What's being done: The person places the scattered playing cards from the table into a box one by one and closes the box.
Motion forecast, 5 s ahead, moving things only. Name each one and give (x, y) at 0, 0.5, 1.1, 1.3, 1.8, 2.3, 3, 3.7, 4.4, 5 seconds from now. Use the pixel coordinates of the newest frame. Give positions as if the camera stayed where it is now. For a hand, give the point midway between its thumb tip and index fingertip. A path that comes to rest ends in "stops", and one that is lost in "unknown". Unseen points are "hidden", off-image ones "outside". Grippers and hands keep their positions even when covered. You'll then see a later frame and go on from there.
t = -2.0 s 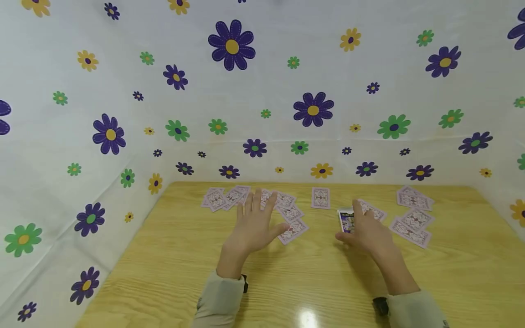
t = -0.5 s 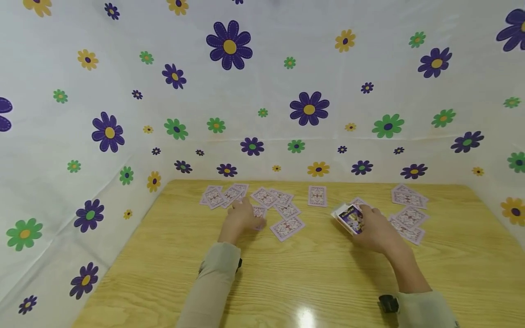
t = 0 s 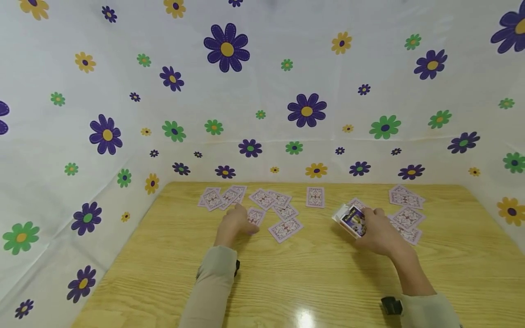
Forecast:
purple playing card box: (354, 221) (357, 221) (358, 219) (359, 218) (359, 218) (355, 220) (348, 224) (346, 226) stops
pink-backed playing card: (254, 219) (253, 218) (252, 214) (253, 212) (267, 197) (284, 192) (309, 205) (312, 211) (313, 214) (319, 218)
left hand: (241, 215) (238, 215) (238, 208) (237, 200) (248, 190) (265, 191) (286, 199) (289, 201) (290, 203) (296, 206)
right hand: (345, 224) (347, 222) (346, 220) (346, 218) (348, 218) (342, 218) (335, 222) stops

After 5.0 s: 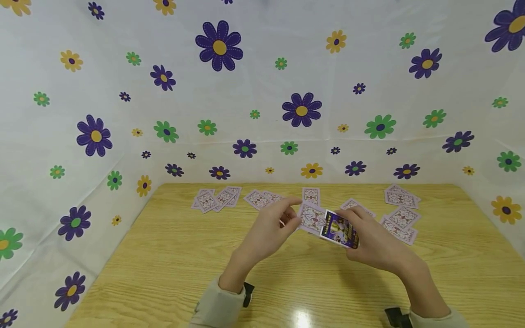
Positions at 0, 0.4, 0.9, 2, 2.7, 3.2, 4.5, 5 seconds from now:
purple playing card box: (340, 230) (339, 229) (339, 230) (339, 228) (340, 228) (341, 228) (346, 216) (346, 213)
left hand: (292, 208) (294, 210) (296, 211) (304, 222) (308, 226) (305, 218) (268, 223) (267, 230)
right hand: (328, 226) (327, 226) (327, 226) (329, 226) (329, 226) (329, 225) (333, 215) (332, 213)

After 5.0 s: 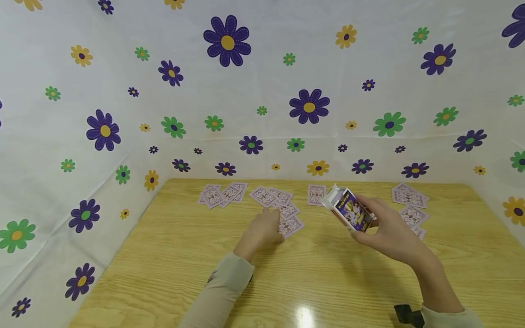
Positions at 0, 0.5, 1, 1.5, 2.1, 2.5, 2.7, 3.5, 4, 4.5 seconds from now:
purple playing card box: (353, 211) (352, 212) (353, 208) (353, 200) (355, 201) (352, 206) (352, 206) (347, 207) (346, 214) (342, 218)
pink-backed playing card: (289, 227) (286, 230) (285, 231) (285, 231) (276, 232) (278, 223) (280, 212) (281, 197) (288, 202) (297, 206)
left hand: (272, 227) (268, 227) (266, 226) (266, 230) (259, 230) (260, 221) (262, 213) (263, 198) (268, 202) (274, 207)
right hand: (338, 211) (339, 210) (338, 211) (344, 198) (340, 200) (337, 205) (338, 204) (331, 206) (331, 212) (325, 216)

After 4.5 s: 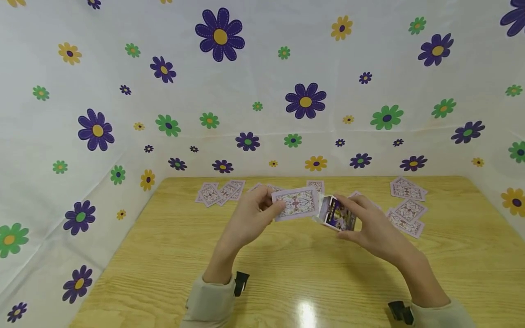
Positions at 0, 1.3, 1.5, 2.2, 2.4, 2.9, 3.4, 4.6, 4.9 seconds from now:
pink-backed playing card: (294, 203) (305, 211) (312, 213) (318, 213) (318, 213) (322, 212) hidden hidden hidden
left hand: (271, 205) (287, 199) (293, 201) (300, 205) (301, 209) (308, 210) (314, 216) (323, 227) (323, 230)

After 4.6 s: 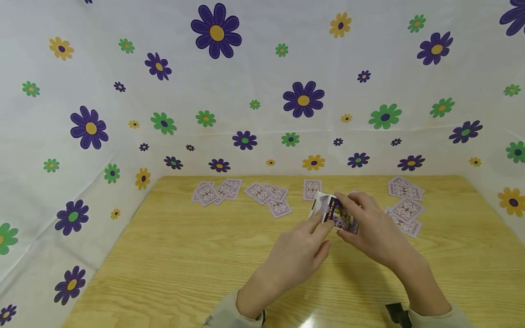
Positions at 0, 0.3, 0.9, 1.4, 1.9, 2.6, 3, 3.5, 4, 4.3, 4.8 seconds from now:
pink-backed playing card: (258, 192) (258, 192) (258, 192) (258, 192) (258, 192) (258, 192) (264, 192) (259, 199) (259, 204) (261, 208) (261, 213)
left hand: (320, 228) (321, 230) (321, 226) (284, 199) (249, 184) (251, 184) (254, 191) (249, 195) (246, 196) (246, 199) (246, 205)

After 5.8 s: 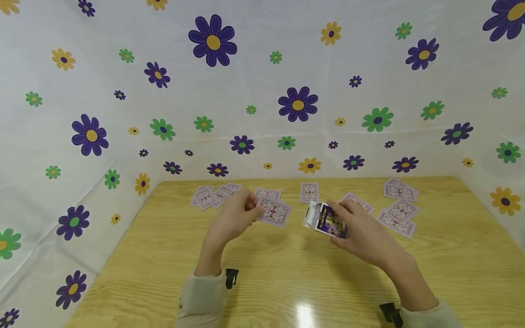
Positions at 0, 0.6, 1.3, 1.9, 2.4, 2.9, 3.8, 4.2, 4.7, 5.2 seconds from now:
pink-backed playing card: (273, 211) (283, 212) (288, 210) (291, 209) (295, 211) (296, 214) (300, 216) (303, 217) (307, 218) (310, 219)
left hand: (253, 206) (261, 210) (267, 198) (270, 202) (276, 205) (277, 204) (281, 204) (284, 206) (287, 211) (294, 214)

